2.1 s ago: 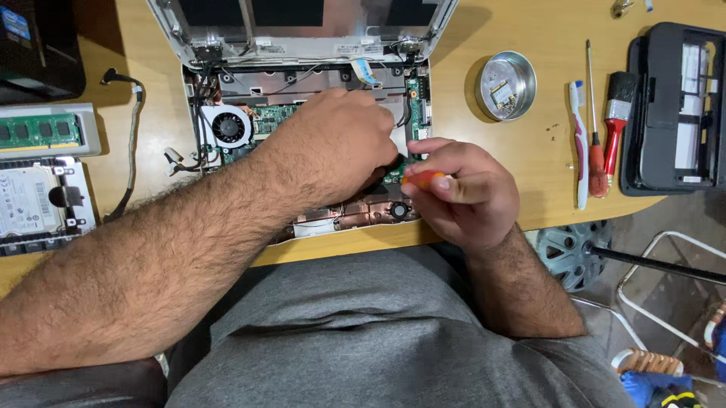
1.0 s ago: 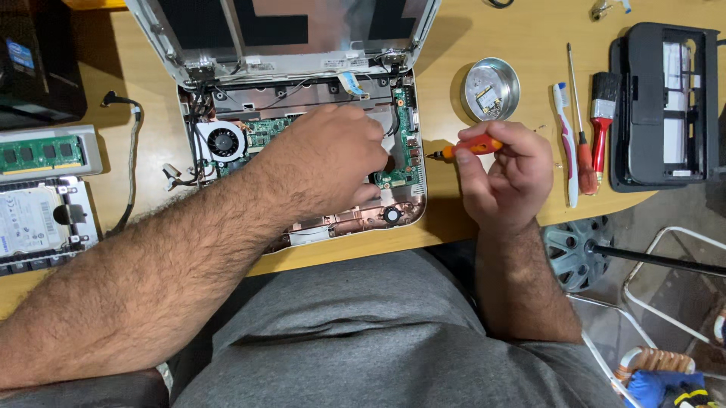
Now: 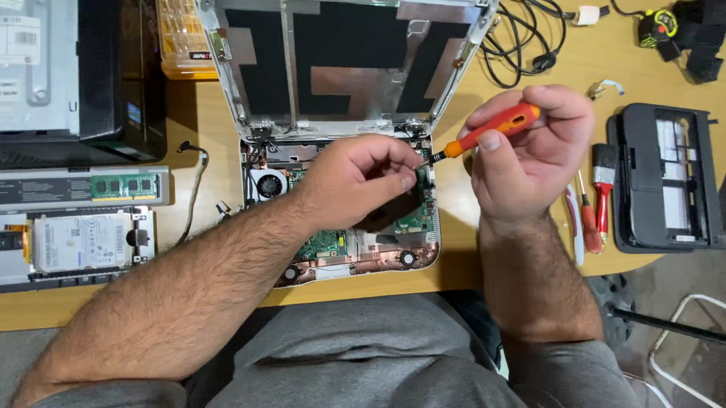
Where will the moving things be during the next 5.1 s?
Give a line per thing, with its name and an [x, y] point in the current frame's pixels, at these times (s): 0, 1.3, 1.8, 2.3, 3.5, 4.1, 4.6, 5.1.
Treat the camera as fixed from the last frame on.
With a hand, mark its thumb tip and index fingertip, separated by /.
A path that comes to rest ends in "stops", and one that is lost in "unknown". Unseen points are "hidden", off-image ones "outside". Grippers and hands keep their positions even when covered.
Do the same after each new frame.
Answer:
orange and red screwdriver: [485, 134] [485, 144] [497, 149] [486, 158] [480, 161] [465, 132] [453, 133] [447, 134]
left hand: [412, 183]/[420, 170] [414, 183]/[417, 173] [410, 177]/[416, 172] [417, 185]/[417, 181] [416, 196]/[420, 179] [388, 238]/[394, 216] stops
right hand: [489, 138]/[534, 106] [478, 154]/[525, 128] [499, 156]/[550, 133] [479, 167]/[525, 140] [487, 172]/[516, 147] [461, 138]/[483, 117] [450, 138]/[467, 120] [442, 139]/[462, 122]

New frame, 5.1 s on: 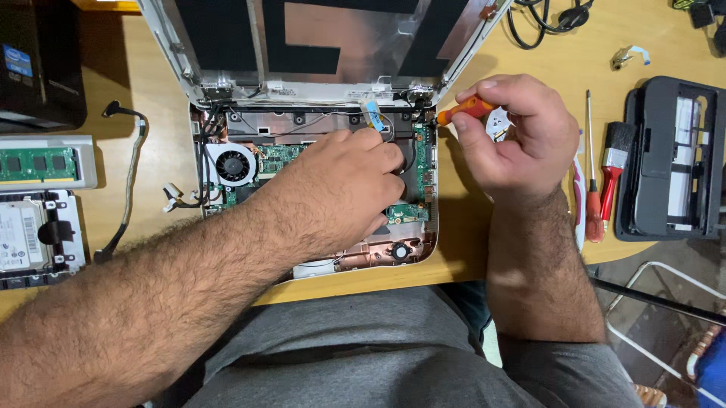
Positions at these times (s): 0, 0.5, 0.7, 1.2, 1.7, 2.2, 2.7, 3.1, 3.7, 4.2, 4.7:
right hand: [457, 116]/[486, 96] [456, 115]/[485, 99] [454, 114]/[483, 97] [465, 109]/[489, 112] [446, 122]/[494, 125] [475, 109]/[501, 115] [466, 109]/[490, 116] [456, 111]/[487, 121] [456, 113]/[505, 120] [466, 107]/[501, 110] [452, 114]/[489, 109]

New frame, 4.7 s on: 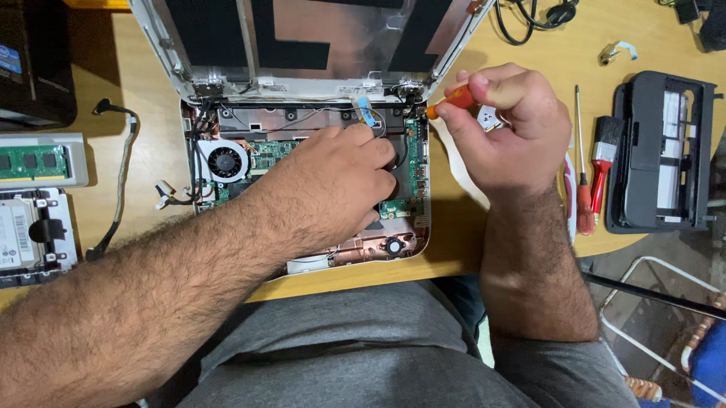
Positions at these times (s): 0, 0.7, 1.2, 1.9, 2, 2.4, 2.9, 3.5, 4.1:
orange and red screwdriver: [455, 101] [457, 102] [458, 105] [453, 99] [456, 98] [481, 113] [474, 122] [632, 130] [517, 216]
left hand: [371, 228]/[375, 200] [371, 228]/[375, 200] [372, 228]/[374, 203] [370, 230]/[376, 208] [369, 227]/[377, 205] [375, 239]/[381, 202] [378, 228]/[381, 201] [381, 240]/[386, 199] [334, 280]/[337, 247]
right hand: [442, 109]/[479, 104] [439, 114]/[484, 108] [438, 111]/[485, 109] [438, 109]/[475, 92] [442, 103]/[480, 89] [472, 116]/[521, 96] [464, 124]/[512, 102] [642, 139]/outside [511, 226]/[533, 243]

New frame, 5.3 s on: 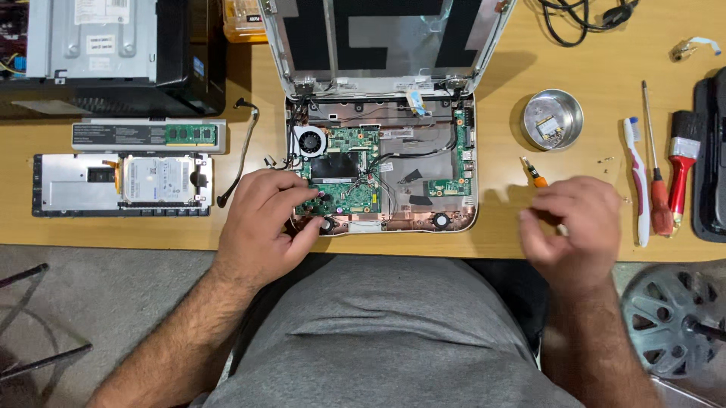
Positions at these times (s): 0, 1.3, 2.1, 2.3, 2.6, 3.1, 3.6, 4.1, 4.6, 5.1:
black cable with white connector: [422, 154] [483, 218] [479, 154] [480, 151] [478, 147] [481, 149] [469, 145] [422, 152] [382, 158] [408, 134]
left hand: [318, 222]/[314, 197] [323, 217]/[318, 210] [323, 215]/[318, 209] [321, 222]/[316, 207] [320, 222]/[316, 207] [321, 222]/[318, 206] [321, 223]/[318, 206] [320, 222]/[317, 210] [320, 216]/[313, 195] [394, 177]/[387, 154]
right hand: [524, 209]/[535, 209] [466, 213]/[463, 206] [459, 206]/[467, 197] [457, 195]/[461, 192] [452, 196]/[455, 195] [461, 192]/[460, 191] [469, 183]/[471, 175] [421, 163]/[388, 163] [388, 165]/[376, 153] [415, 144]/[405, 137]

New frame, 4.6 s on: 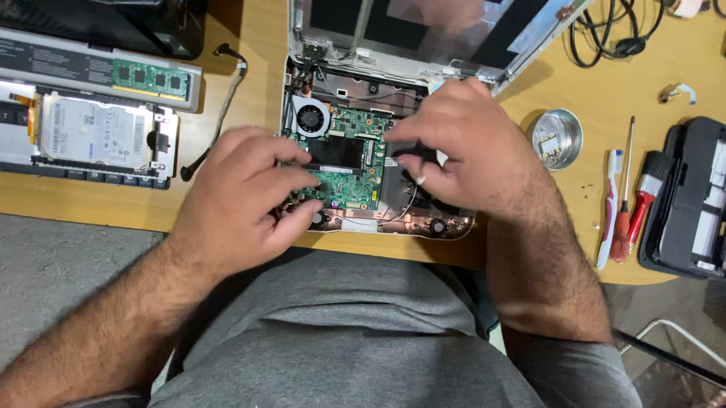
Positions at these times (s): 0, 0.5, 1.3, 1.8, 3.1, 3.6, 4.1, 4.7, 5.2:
black cable with white connector: [399, 153] [434, 132] hidden hidden hidden hidden [426, 145] stops
thin speaker wire with white plug: [412, 198] [412, 198] [412, 198] [412, 198] [412, 198] [412, 198] [412, 198] [431, 204] [437, 238]
left hand: [320, 210]/[315, 185] [412, 179]/[407, 150] [353, 66]/[349, 55] [319, 9]/[299, 13] [326, 24]/[314, 1] [330, 31]/outside [331, 21]/outside [385, 109]/[388, 115] [391, 122]/[391, 125]
right hand: [404, 162]/[392, 146] [439, 144]/[432, 135] [390, 143]/[392, 144] [387, 138]/[388, 135] [387, 142]/[387, 139] [383, 139]/[389, 143] [476, 162]/[458, 171] [448, 194]/[432, 195] [456, 234]/[453, 235]

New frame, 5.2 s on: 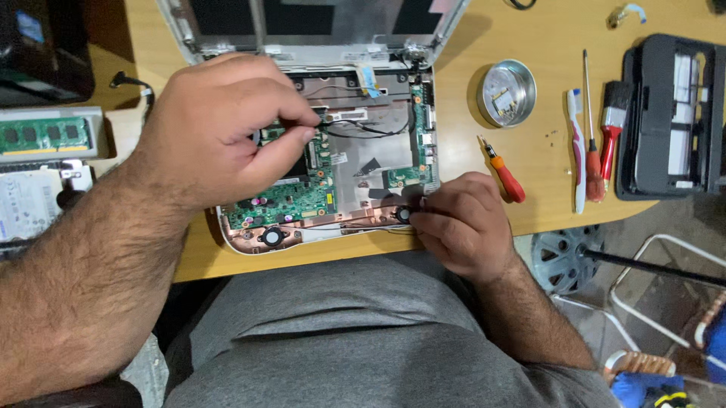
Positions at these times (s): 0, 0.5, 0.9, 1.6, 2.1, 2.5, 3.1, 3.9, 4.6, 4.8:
thin speaker wire with white plug: [399, 229] [403, 200] [403, 199] [402, 201] [404, 198] stops
left hand: [310, 126]/[311, 130] [316, 140]/[319, 143] [318, 143]/[318, 145] [322, 145]/[319, 145] [318, 147]/[320, 150] [321, 151]/[321, 150] stops
right hand: [418, 221]/[415, 223] [428, 223]/[422, 209] [423, 203]/[423, 197] [412, 210]/[417, 216] [418, 182]/[406, 176] [406, 179]/[403, 182] [412, 180]/[407, 186] [425, 175]/[424, 192] [424, 178]/[431, 185] [409, 169]/[418, 179]

